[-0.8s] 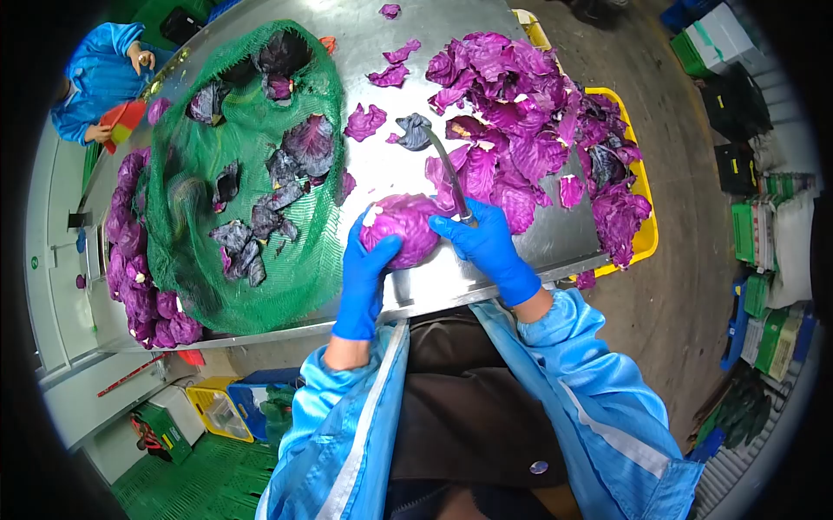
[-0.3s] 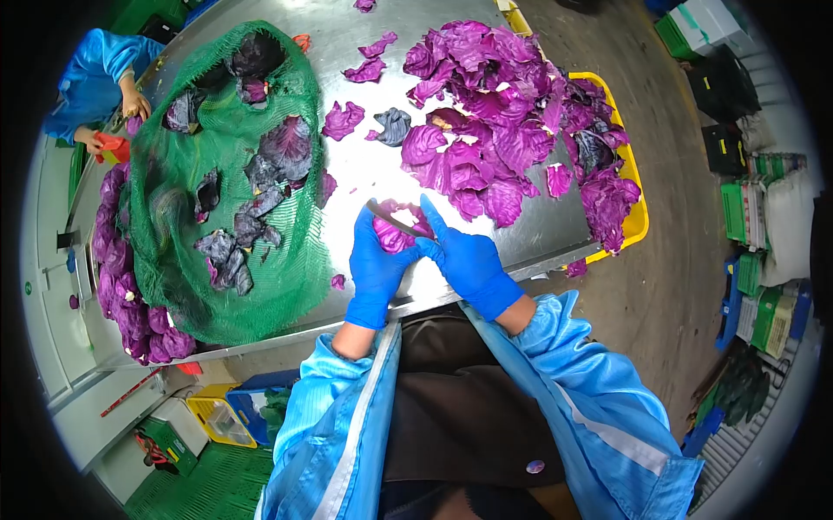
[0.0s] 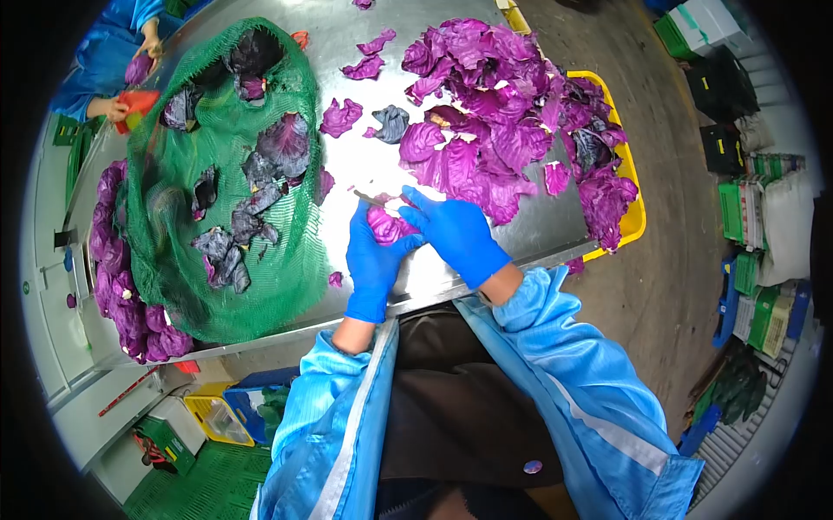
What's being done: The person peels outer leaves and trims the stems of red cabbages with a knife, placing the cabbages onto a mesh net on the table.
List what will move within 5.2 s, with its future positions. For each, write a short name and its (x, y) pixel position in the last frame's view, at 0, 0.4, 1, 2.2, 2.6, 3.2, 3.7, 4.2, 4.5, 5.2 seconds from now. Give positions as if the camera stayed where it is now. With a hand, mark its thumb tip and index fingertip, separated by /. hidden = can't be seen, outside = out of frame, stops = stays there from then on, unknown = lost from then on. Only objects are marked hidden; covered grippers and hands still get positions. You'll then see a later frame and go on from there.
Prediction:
red cabbage head: (392, 224) (401, 245) (400, 242) (373, 247) (385, 252) (388, 253) (398, 277) (413, 240) (420, 240) (416, 256)
curved knife with wooden handle: (384, 208) (478, 137) (468, 228) (411, 175) (454, 168) (547, 190) (432, 213) (447, 252) (432, 241) (446, 205)
purple cabbage leaf: hidden hidden hidden hidden hidden (454, 228) (507, 204) stops
left hand: (423, 244)/(373, 201) (434, 280)/(369, 212) (425, 277)/(368, 213) (425, 265)/(406, 228) (422, 274)/(424, 238) (381, 243)/(431, 236) (330, 261)/(390, 222) (437, 260)/(385, 210) (445, 260)/(405, 221) (434, 284)/(393, 229)
right hand: (409, 211)/(413, 192) (455, 167)/(474, 148) (458, 232)/(465, 220) (414, 247)/(396, 193) (430, 235)/(422, 215) (477, 235)/(484, 225) (446, 242)/(416, 255) (437, 264)/(447, 229) (444, 263)/(465, 210) (436, 220)/(446, 209)

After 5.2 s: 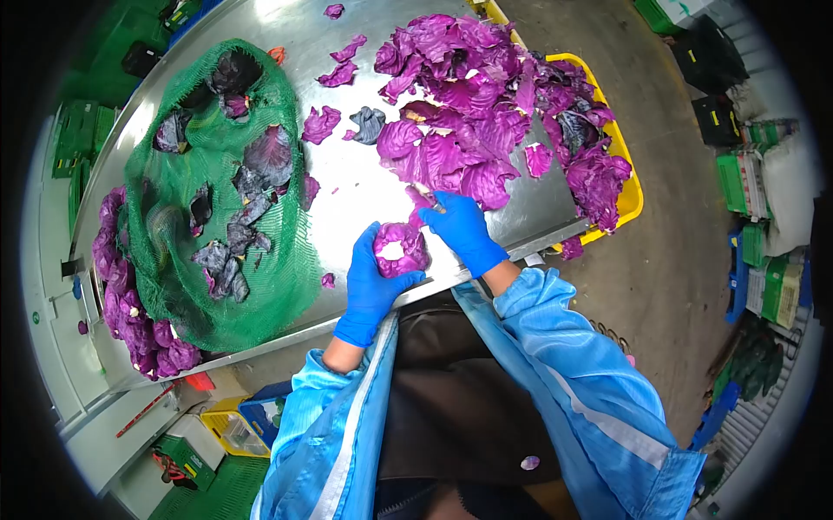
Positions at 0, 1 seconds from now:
red cabbage head: (400, 250) (368, 225)
curved knife with wooden handle: (427, 198) (399, 201)
left hand: (419, 275)/(374, 225) (398, 253)/(337, 199)
right hand: (418, 213)/(428, 202) (379, 233)/(386, 204)

